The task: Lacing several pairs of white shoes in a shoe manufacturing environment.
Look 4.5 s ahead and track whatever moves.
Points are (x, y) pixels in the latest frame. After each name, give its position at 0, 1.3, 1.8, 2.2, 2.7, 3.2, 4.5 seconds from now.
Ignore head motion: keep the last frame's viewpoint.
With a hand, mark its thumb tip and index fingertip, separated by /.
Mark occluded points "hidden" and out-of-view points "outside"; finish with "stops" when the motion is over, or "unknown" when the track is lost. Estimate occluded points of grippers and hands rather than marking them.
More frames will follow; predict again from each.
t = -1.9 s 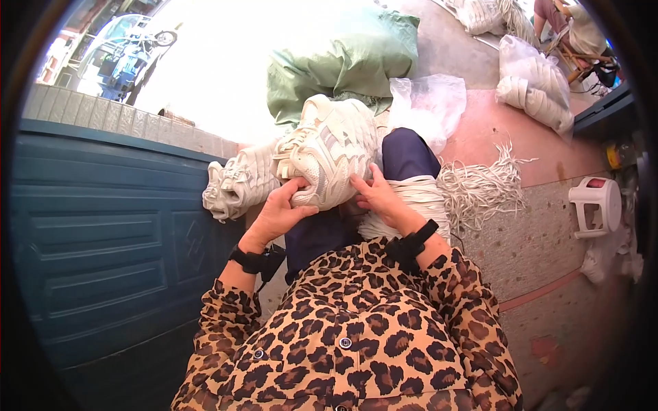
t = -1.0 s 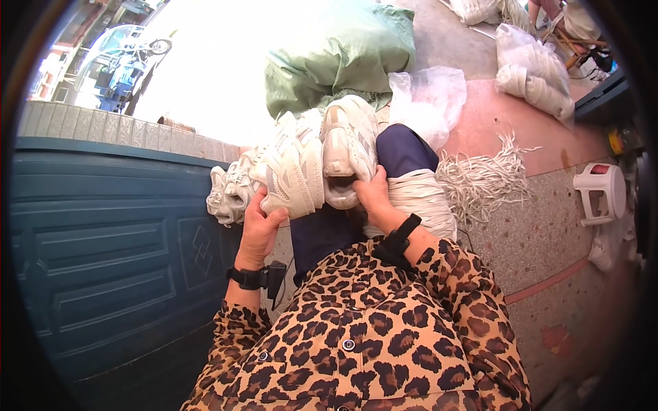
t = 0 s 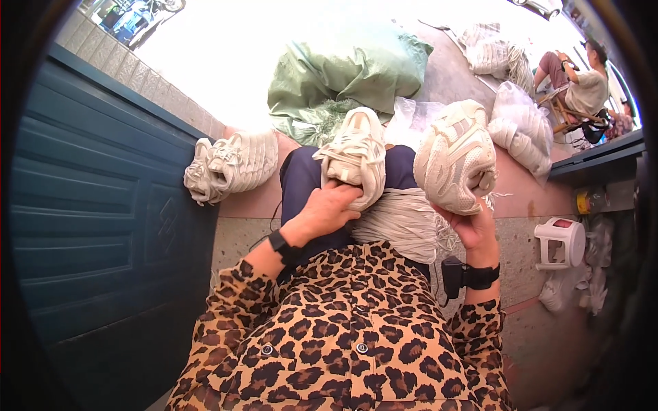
white sneaker upper: (356, 159) (355, 159) (359, 171) (359, 177) (358, 168) (358, 168) (360, 174)
white shoelace: hidden hidden hidden hidden (400, 136) (382, 204) (364, 170)
left hand: (353, 214)/(358, 191) (342, 180)/(335, 177) (345, 208)/(339, 190) (340, 194)/(342, 184) (409, 182)/(409, 169) (381, 199)/(383, 208) (358, 180)/(350, 171)
right hand: (461, 188)/(447, 180) (364, 193)/(371, 167) (369, 214)/(370, 189) (398, 197)/(399, 192) (427, 156)/(420, 133) (387, 210)/(382, 214) (375, 174)/(378, 172)

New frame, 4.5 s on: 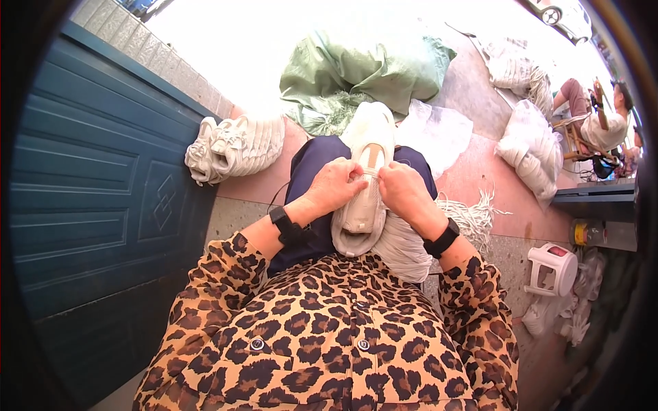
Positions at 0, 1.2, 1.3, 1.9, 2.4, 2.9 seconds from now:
left hand: (363, 184)/(356, 173) (365, 186)/(358, 175) (365, 186)/(358, 175) (366, 186)/(360, 174) (365, 184)/(359, 173) (328, 149)/(327, 143)
right hand: (381, 180)/(384, 179) (382, 180)/(386, 185) (382, 181)/(387, 185) (383, 182)/(384, 181) (375, 176)/(375, 175) (369, 188)/(377, 167)

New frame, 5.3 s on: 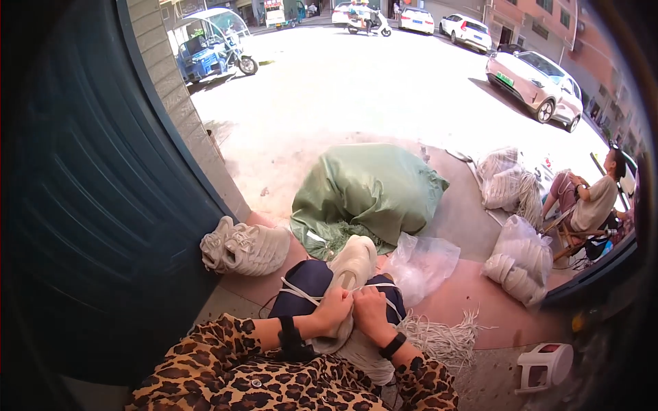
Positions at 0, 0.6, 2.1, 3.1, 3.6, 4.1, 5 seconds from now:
white shoelace: (352, 292) (348, 298) (340, 301) (361, 314) (350, 321) (336, 296) (340, 286)
left hand: (350, 298)/(350, 300) (337, 285)/(339, 277) (333, 317)/(323, 317) (357, 282)/(356, 283) (356, 284)/(353, 283) (323, 300)/(325, 298) (328, 290)/(326, 291)
right hand: (356, 301)/(355, 299) (348, 308)/(357, 305) (337, 319)/(337, 309) (380, 311)/(377, 312) (348, 361)/(355, 369) (345, 301)/(347, 300) (349, 286)/(355, 293)

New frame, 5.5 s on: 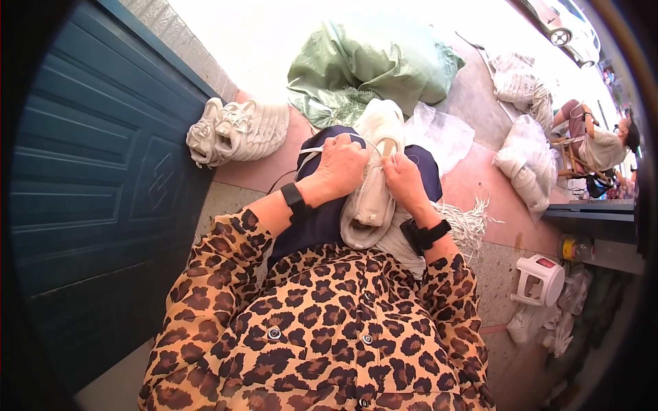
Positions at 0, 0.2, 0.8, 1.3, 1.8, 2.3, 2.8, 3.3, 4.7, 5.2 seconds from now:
white shoelace: (373, 157) (372, 157) (367, 171) (370, 168) (366, 167) (383, 178) (389, 174) (393, 167) (432, 181) (414, 165)
left hand: (360, 163)/(357, 165) (364, 159)/(360, 159) (355, 181)/(352, 171) (356, 181)/(361, 174) (357, 178)/(362, 173) (369, 186)/(371, 177) (383, 173)/(378, 174) (396, 176)/(390, 178) (362, 154)/(360, 152) (379, 156)/(364, 157)
right hand: (384, 160)/(389, 169) (379, 161)/(382, 169) (363, 197)/(369, 193) (370, 185)/(374, 185) (370, 181)/(371, 182) (384, 191)/(392, 193) (403, 181)/(396, 183) (401, 171)/(394, 163) unknown

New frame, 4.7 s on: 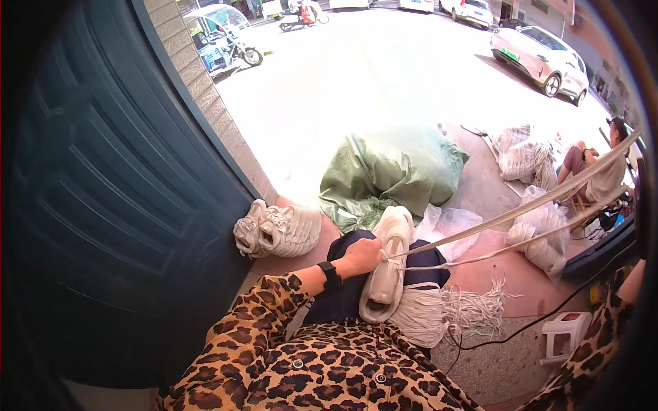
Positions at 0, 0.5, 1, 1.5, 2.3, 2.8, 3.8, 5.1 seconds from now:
white shoelace: (411, 254) (409, 250) (405, 252) (406, 252) (416, 254) (442, 212) (391, 262) (391, 263)
left hand: (377, 250)/(376, 249) (391, 251)/(380, 253) (386, 258)/(380, 258) (388, 260)/(381, 258) (393, 259)/(381, 250) (399, 216)/(399, 225) (375, 252)/(376, 262) (375, 260)/(371, 262)
right hand: outside (448, 113)/(443, 122) (443, 233)/(437, 237) (442, 237)/(436, 242) (557, 136)/(547, 144) unknown

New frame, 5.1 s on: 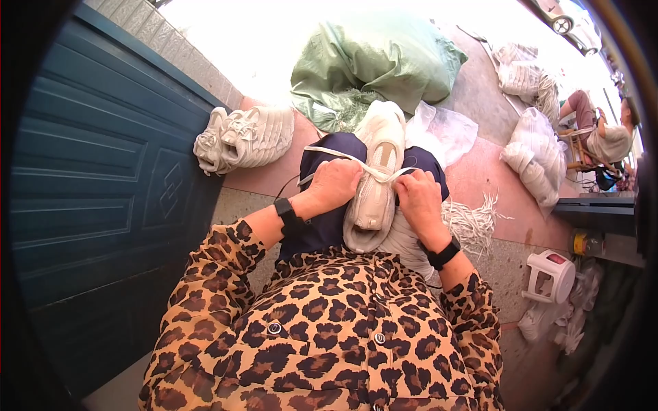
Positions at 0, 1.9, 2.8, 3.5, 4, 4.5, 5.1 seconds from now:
white shoelace: (380, 177) (417, 193) (366, 173) (385, 183) (401, 188) (390, 185) (377, 184)
left hand: (360, 173)/(355, 174) (405, 174)/(402, 167) (354, 180)/(360, 177) (346, 159)/(350, 156) (388, 176)/(393, 165) (200, 54)/(194, 65) (319, 146)/(325, 151)
right hand: (396, 185)/(401, 184) (597, 201)/(593, 197) (367, 184)/(374, 184) (442, 210)/(444, 230) unknown

